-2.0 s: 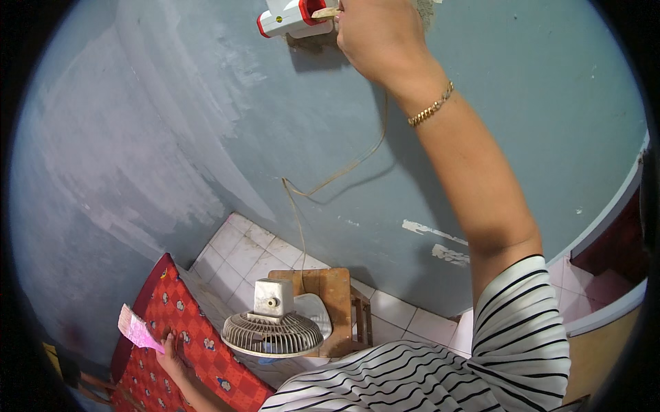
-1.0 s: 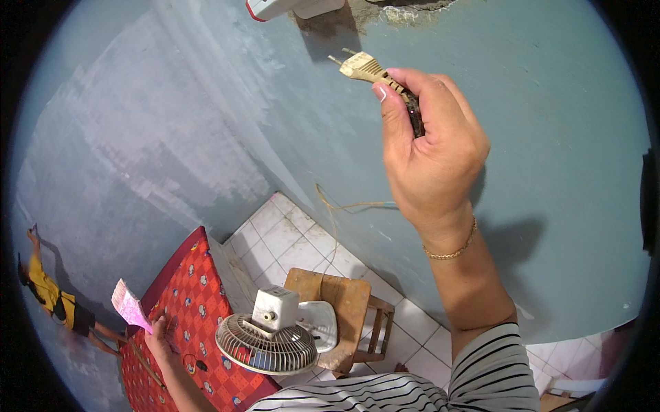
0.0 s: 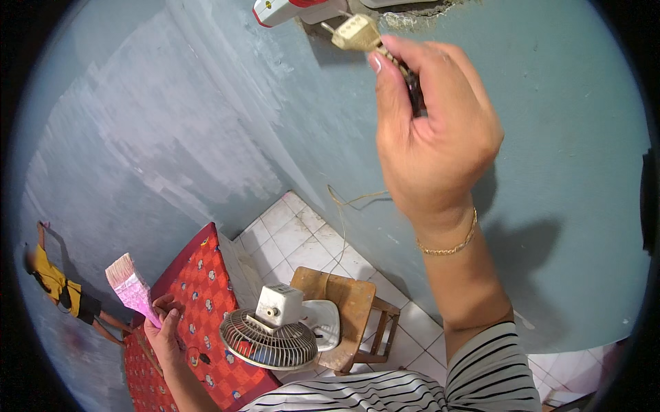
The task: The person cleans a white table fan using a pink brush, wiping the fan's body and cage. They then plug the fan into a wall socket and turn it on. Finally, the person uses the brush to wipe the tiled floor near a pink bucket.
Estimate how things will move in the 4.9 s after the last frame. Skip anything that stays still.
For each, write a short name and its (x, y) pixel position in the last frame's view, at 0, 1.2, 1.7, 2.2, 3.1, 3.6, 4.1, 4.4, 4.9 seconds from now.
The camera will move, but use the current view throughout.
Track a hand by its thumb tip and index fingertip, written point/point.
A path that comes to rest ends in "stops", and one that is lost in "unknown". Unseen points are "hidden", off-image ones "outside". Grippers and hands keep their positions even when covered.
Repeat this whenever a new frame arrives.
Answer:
pink paintbrush: (132, 288) (140, 300) (144, 289) (159, 291) (202, 354) (231, 389) (235, 394) stops
left hand: (172, 312)/(166, 316) (174, 318)/(171, 314) (177, 308)/(175, 300) (184, 311)/(179, 313) (231, 369)/(225, 374) (256, 401)/(248, 406) (259, 406)/(250, 410) stops
right hand: (389, 62)/(393, 47) outside outside unknown

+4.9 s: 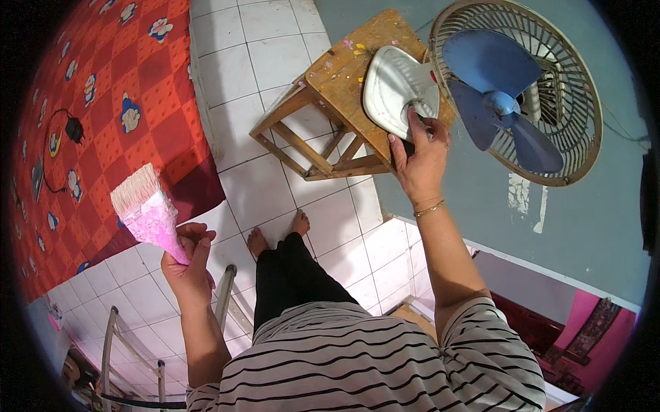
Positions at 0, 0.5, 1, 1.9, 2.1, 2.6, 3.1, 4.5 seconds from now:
pink paintbrush: (150, 214) (146, 212) (149, 204) (170, 197) (206, 154) (285, 92) hidden (329, 74)
white table fan with blue blades: (502, 97) (502, 97) (502, 97) (502, 97) (502, 97) (502, 97) (502, 97) (467, 76)
left hand: (204, 241)/(191, 253) (200, 239)/(187, 249) (203, 234)/(190, 243) (230, 220)/(221, 222) (257, 161)/(243, 147) (320, 110)/(294, 90) (347, 107)/(334, 100) (370, 116)/(355, 122)
right hand: (395, 139)/(416, 112) (394, 140)/(426, 116) (388, 141)/(417, 117) (431, 173)/(437, 166) (432, 175)/(441, 162) (420, 166)/(430, 143) (537, 128)/(536, 116) (417, 109)/(424, 89)

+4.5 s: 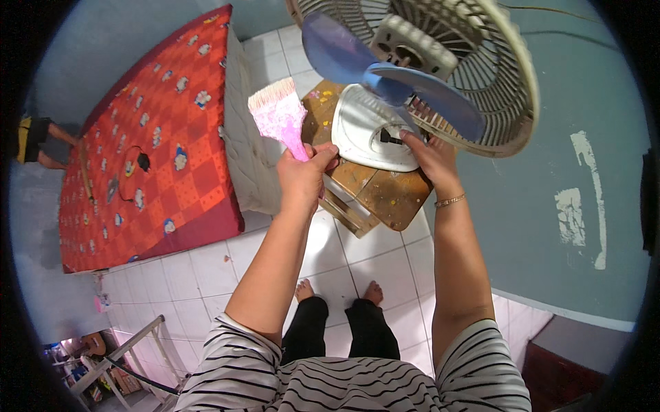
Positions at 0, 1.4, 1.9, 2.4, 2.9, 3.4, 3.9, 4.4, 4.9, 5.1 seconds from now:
pink paintbrush: (280, 117) (303, 125) (296, 123) (296, 116) (300, 115) (291, 121) (285, 104) (287, 104) (230, 192) (225, 227)
white table fan with blue blades: (407, 74) (448, 77) (443, 76) (435, 68) (419, 70) (385, 74) (383, 79) (396, 78) (399, 67) (395, 67)
left hand: (333, 149)/(315, 155) (341, 162)/(342, 154) (335, 155)/(336, 153) (346, 147)/(341, 142) (351, 149)/(337, 143) (342, 150)/(327, 147) (337, 134)/(324, 135) (339, 131)/(328, 126) (277, 215)/(269, 213) (270, 248)/(263, 246)
right hand: (400, 136)/(411, 116) (410, 139)/(421, 114) (398, 146)/(410, 119) (401, 135)/(415, 125) (399, 115)/(415, 99) (393, 108)/(403, 83) (394, 113)/(398, 93) (397, 123)/(416, 99) (401, 113)/(414, 100) (410, 114)/(422, 96)

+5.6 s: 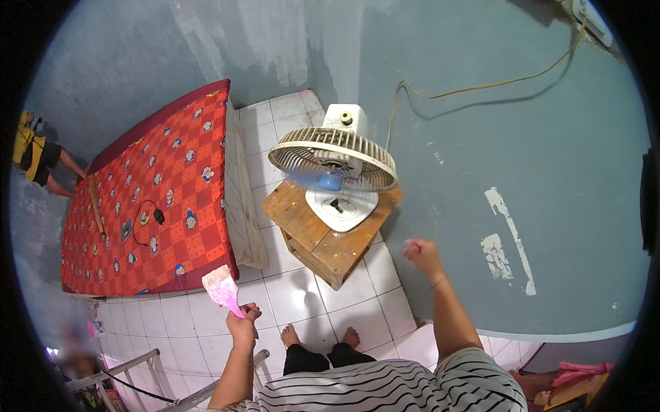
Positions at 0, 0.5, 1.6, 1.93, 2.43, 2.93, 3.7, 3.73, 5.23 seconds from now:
pink paintbrush: (223, 289) (225, 275) (281, 228) (282, 217) (285, 216) (285, 217) (283, 219) (280, 220) (213, 292)
white table fan with blue blades: (336, 163) (336, 163) (341, 177) (341, 180) (341, 179) (353, 166) (356, 161) stops
left hand: (256, 309)/(250, 311) (260, 292)/(254, 292) (320, 241)/(300, 242) (327, 225)/(308, 235) (326, 224)/(307, 234) (325, 225)/(308, 235) (321, 229)/(304, 238) (318, 231)/(303, 240) (237, 310)/(232, 310)
right hand: (404, 250)/(407, 244) (424, 235)/(426, 226) (372, 132)/(328, 118) (377, 137)/(338, 119) (379, 142)/(341, 117) (391, 145)/(360, 113) (397, 144)/(364, 106) (397, 142)/(364, 104) (352, 245)/(367, 228)

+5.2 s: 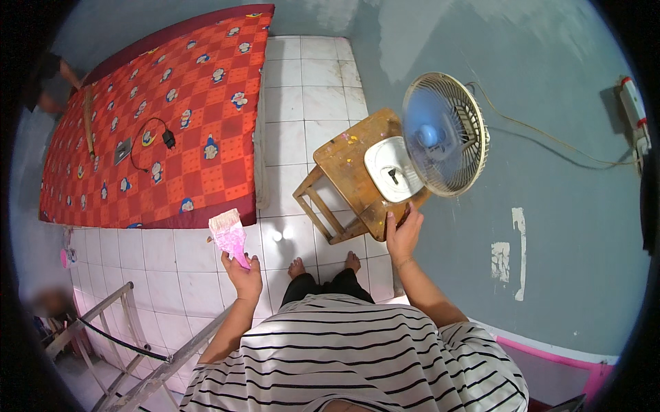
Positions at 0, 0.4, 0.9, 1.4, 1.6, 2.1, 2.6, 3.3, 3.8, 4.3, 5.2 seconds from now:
pink paintbrush: (229, 236) (231, 237) (223, 249) (244, 278) (242, 292) (242, 313) (231, 302) (286, 278) (347, 274) (325, 281) (290, 290)
left hand: (254, 259)/(248, 259) (254, 261)/(250, 261) (250, 271)/(246, 273) (272, 297)/(268, 301) (271, 308)/(263, 308) (273, 323)/(267, 324) (259, 316)/(250, 317) (298, 298)/(308, 295) (353, 311)/(355, 302) unknown
right hand: (393, 216)/(410, 204) (382, 218)/(399, 201) (368, 234)/(398, 206) (413, 200)/(393, 204) (421, 186)/(407, 189) (418, 191)/(408, 193) (418, 201)/(407, 202) (341, 313)/(335, 307) (360, 319)/(352, 317) (355, 314)/(351, 313) (318, 324)/(316, 323)

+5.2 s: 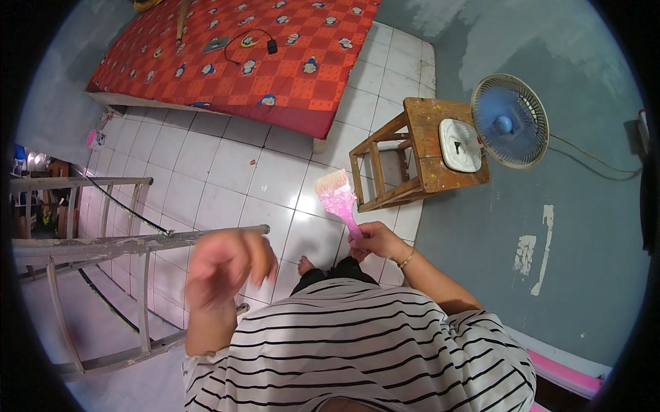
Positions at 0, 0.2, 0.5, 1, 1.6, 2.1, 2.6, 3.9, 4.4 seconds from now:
pink paintbrush: (338, 200) (331, 199) (321, 194) (312, 198) (308, 171) (252, 124) (184, 120) (104, 131) (91, 119)
left hand: (198, 291)/(243, 282) (272, 272)/(265, 277) (258, 298)/(251, 302) (244, 306)/(241, 309) (255, 287)/(250, 291) (245, 238)/(243, 245) (198, 196)/(197, 200) (104, 171)/(105, 174) (89, 153)/(90, 157)
right hand: (351, 245)/(349, 244) (346, 244)/(344, 244) (337, 241)/(335, 240) (326, 243)/(325, 243) (321, 213)/(320, 214) (281, 130)/(287, 137) (207, 113)/(212, 119) (111, 121)/(119, 120) (96, 108)/(98, 108)

